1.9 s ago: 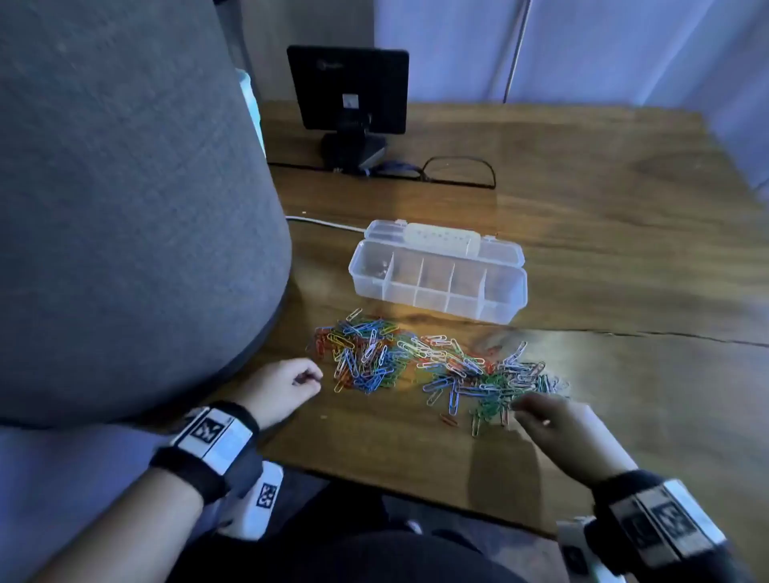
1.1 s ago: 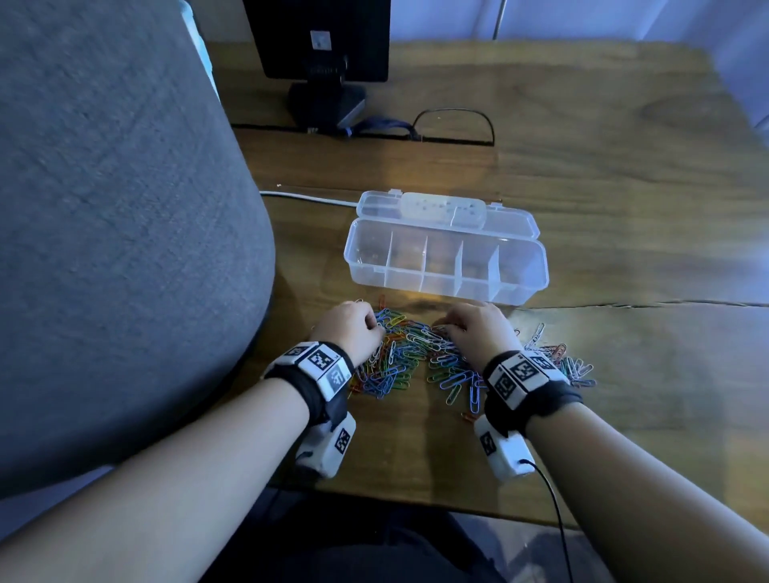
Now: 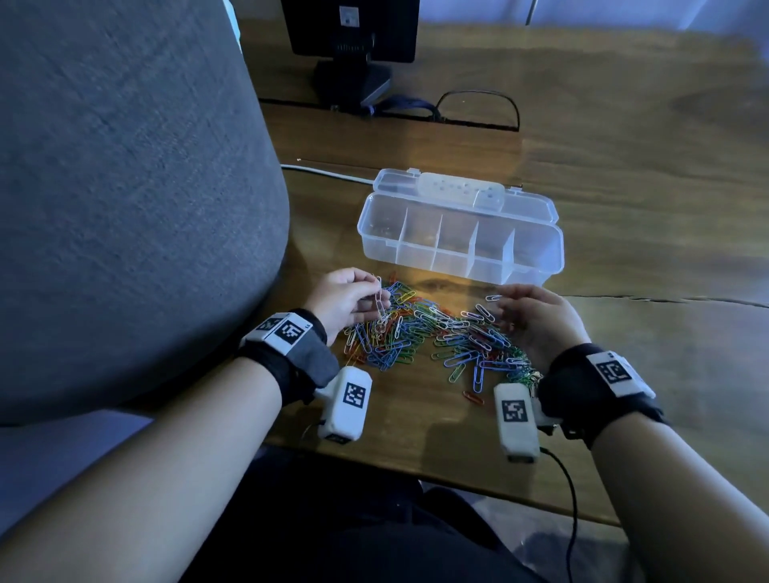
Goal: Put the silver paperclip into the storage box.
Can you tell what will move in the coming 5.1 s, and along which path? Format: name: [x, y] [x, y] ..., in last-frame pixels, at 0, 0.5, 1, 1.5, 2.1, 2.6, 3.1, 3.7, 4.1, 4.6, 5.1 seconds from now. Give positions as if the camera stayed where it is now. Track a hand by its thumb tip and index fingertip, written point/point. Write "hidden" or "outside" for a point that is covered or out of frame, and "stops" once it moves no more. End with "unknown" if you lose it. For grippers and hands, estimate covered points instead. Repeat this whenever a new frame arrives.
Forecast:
silver paperclip: [379, 292] hidden hidden hidden hidden [428, 284] hidden hidden hidden hidden hidden
silver paperclip: [493, 298] [485, 301] hidden hidden hidden hidden hidden [403, 217] hidden hidden hidden
left hand: [379, 285]/[378, 284] [392, 282]/[399, 300] [448, 297]/[426, 312] [466, 301]/[466, 299] [448, 286]/[445, 299] [415, 292]/[433, 275] [413, 280]/[418, 289] [373, 210]/[379, 206] [379, 236]/[388, 234] [398, 318]/[392, 319] [371, 314]/[370, 314]
right hand: [507, 306]/[503, 294] [490, 310]/[484, 306] [485, 313]/[484, 309] [512, 300]/[503, 290] [492, 305]/[496, 307] [498, 304]/[494, 306] [481, 319]/[500, 326] [416, 210]/[413, 206] [456, 239]/[451, 239] [456, 322]/[459, 325] [472, 314]/[474, 306]

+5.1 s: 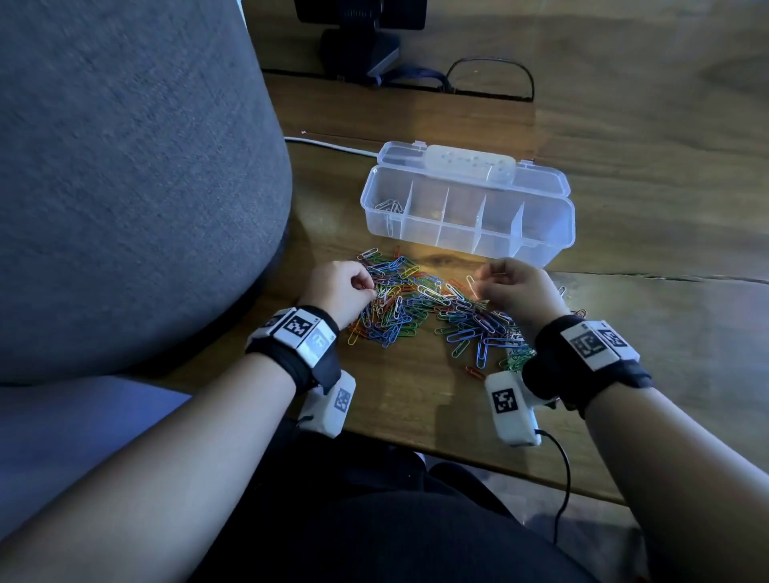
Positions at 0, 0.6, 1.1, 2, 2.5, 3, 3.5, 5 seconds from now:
small bunch of silver paperclips: [472, 286] [468, 284] [464, 282] [436, 282] [437, 274] [412, 188] hidden hidden
left hand: [373, 288]/[372, 288] [384, 285]/[381, 289] [374, 276]/[370, 276] [361, 242]/[361, 241] [369, 251]/[366, 252] [371, 193]/[383, 201] [367, 278]/[367, 273] [328, 304]/[338, 296]
right hand: [477, 289]/[478, 280] [456, 281]/[454, 279] [464, 279]/[468, 278] [430, 285]/[428, 285] [434, 268]/[430, 265] [421, 184]/[417, 180] [417, 264]/[399, 262] [399, 279]/[396, 276]

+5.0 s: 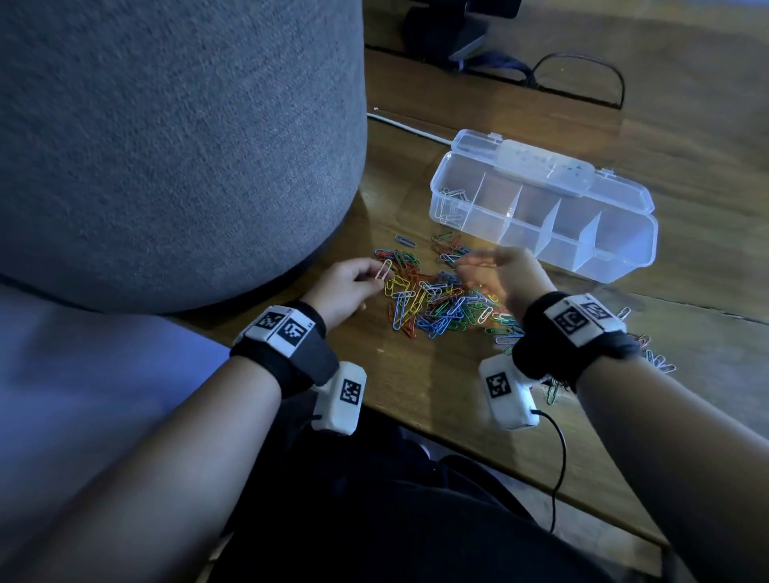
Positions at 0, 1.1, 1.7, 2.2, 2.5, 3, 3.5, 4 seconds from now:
small bunch of silver paperclips: [383, 270] [405, 264] [431, 276] [451, 286] [464, 291] [453, 278] [441, 265] [417, 246]
silver paperclip: hidden hidden [531, 287] hidden hidden hidden hidden [530, 269]
left hand: [381, 284]/[393, 277] [404, 266]/[403, 266] [446, 272]/[451, 281] [473, 310]/[469, 307] [459, 289]/[456, 298] [450, 265]/[457, 276] [446, 237]/[466, 256] [433, 229]/[445, 232]
right hand: [458, 270]/[455, 267] [461, 277]/[464, 272] [531, 281]/[534, 278] [490, 315]/[501, 311] [498, 312]/[497, 316] [496, 278]/[503, 281] [506, 294]/[517, 299] [513, 258]/[519, 249]

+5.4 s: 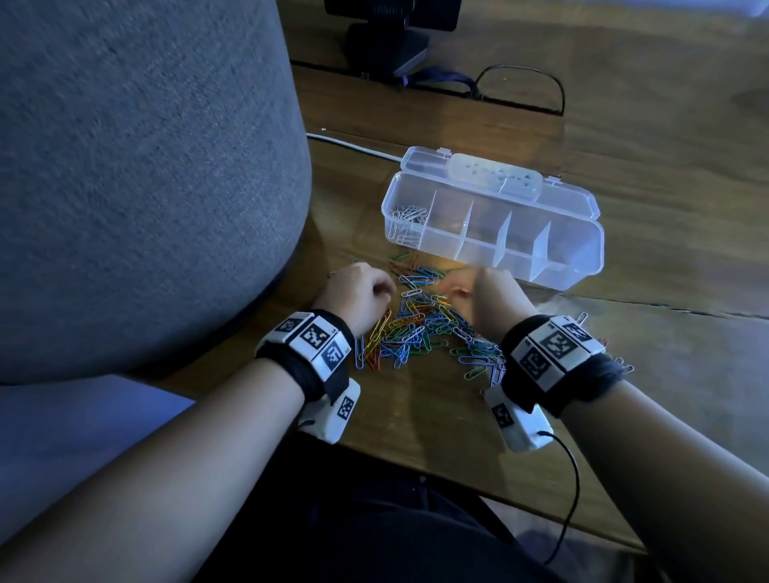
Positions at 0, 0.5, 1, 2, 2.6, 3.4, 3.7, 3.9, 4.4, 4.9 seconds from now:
small bunch of silver paperclips: hidden hidden [449, 284] hidden hidden hidden hidden hidden [499, 298] [437, 191]
silver paperclip: hidden hidden hidden hidden [400, 276] [418, 291] [425, 297] [430, 301] [418, 271] hidden
left hand: [386, 291]/[396, 290] [401, 296]/[401, 300] [371, 272]/[392, 269] [404, 281]/[401, 282] [393, 278]/[397, 283] [422, 302]/[420, 299] [427, 312]/[418, 314] [428, 305]/[426, 307] [416, 277]/[400, 273] [408, 164]/[413, 175]
right hand: [455, 287]/[437, 290] [437, 330]/[433, 336] [453, 300]/[456, 294] [468, 333]/[465, 337] [528, 317]/[537, 312] [504, 339]/[497, 340] [497, 338]/[494, 341] [493, 337]/[496, 339] [491, 310]/[487, 308] [444, 175]/[421, 183]

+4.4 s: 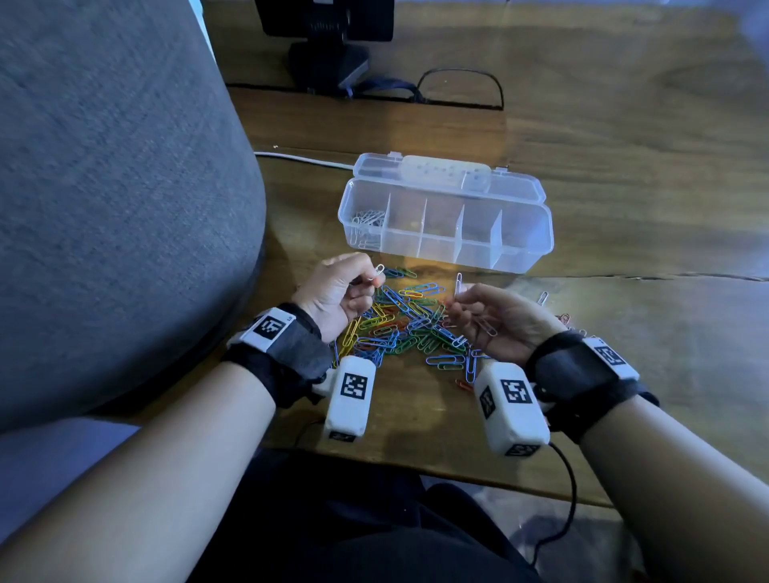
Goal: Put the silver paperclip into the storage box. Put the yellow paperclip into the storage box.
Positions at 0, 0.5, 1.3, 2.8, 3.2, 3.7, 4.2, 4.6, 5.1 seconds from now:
small bunch of silver paperclips: [460, 286] [390, 192] hidden hidden hidden hidden hidden hidden hidden
left hand: [378, 277]/[360, 274] [356, 170]/[362, 179] [359, 297]/[376, 296] [417, 347]/[423, 336] [424, 337]/[429, 339] [429, 337]/[428, 340] [439, 330]/[452, 325] [424, 318]/[432, 323] [426, 328]/[426, 323]
right hand: [454, 299]/[450, 298] [393, 176]/[373, 186] [448, 295]/[454, 310] [483, 360]/[472, 340] [469, 347]/[461, 339] [473, 349]/[468, 352] [527, 328]/[522, 316] [490, 343]/[467, 327] [463, 325]/[445, 321]

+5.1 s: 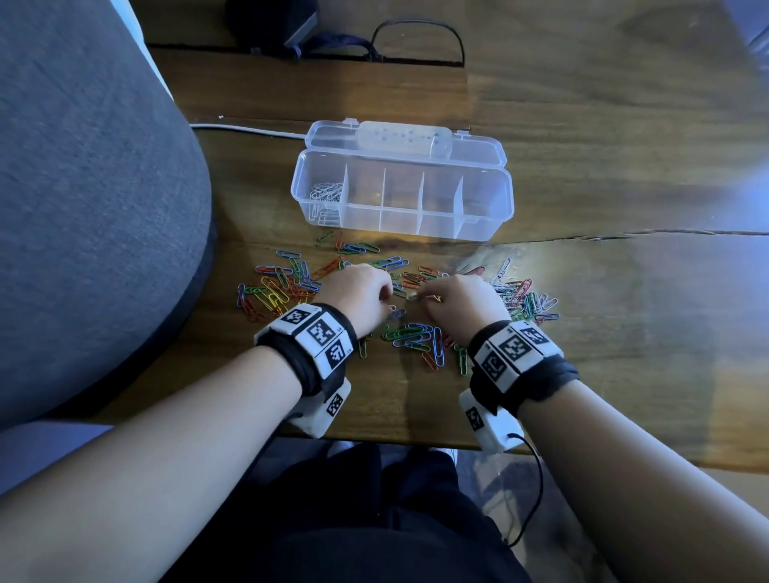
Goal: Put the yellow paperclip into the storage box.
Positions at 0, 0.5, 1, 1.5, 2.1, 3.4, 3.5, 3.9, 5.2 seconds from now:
silver paperclip: hidden hidden hidden hidden [471, 257] [383, 180] hidden hidden hidden
left hand: [391, 304]/[391, 298] [390, 304]/[390, 307] [396, 288]/[390, 278] [424, 310]/[438, 308] [420, 309]/[441, 300] [292, 146]/[300, 146] [301, 120]/[312, 136] [294, 107]/[309, 132] [419, 317]/[430, 291]
right hand: [428, 298]/[411, 295] [423, 312]/[426, 312] [492, 304]/[504, 294] [451, 282]/[441, 273] [474, 264]/[478, 268] [384, 131]/[362, 155] [365, 107]/[346, 140] [372, 140]/[362, 157] [493, 306]/[473, 292]

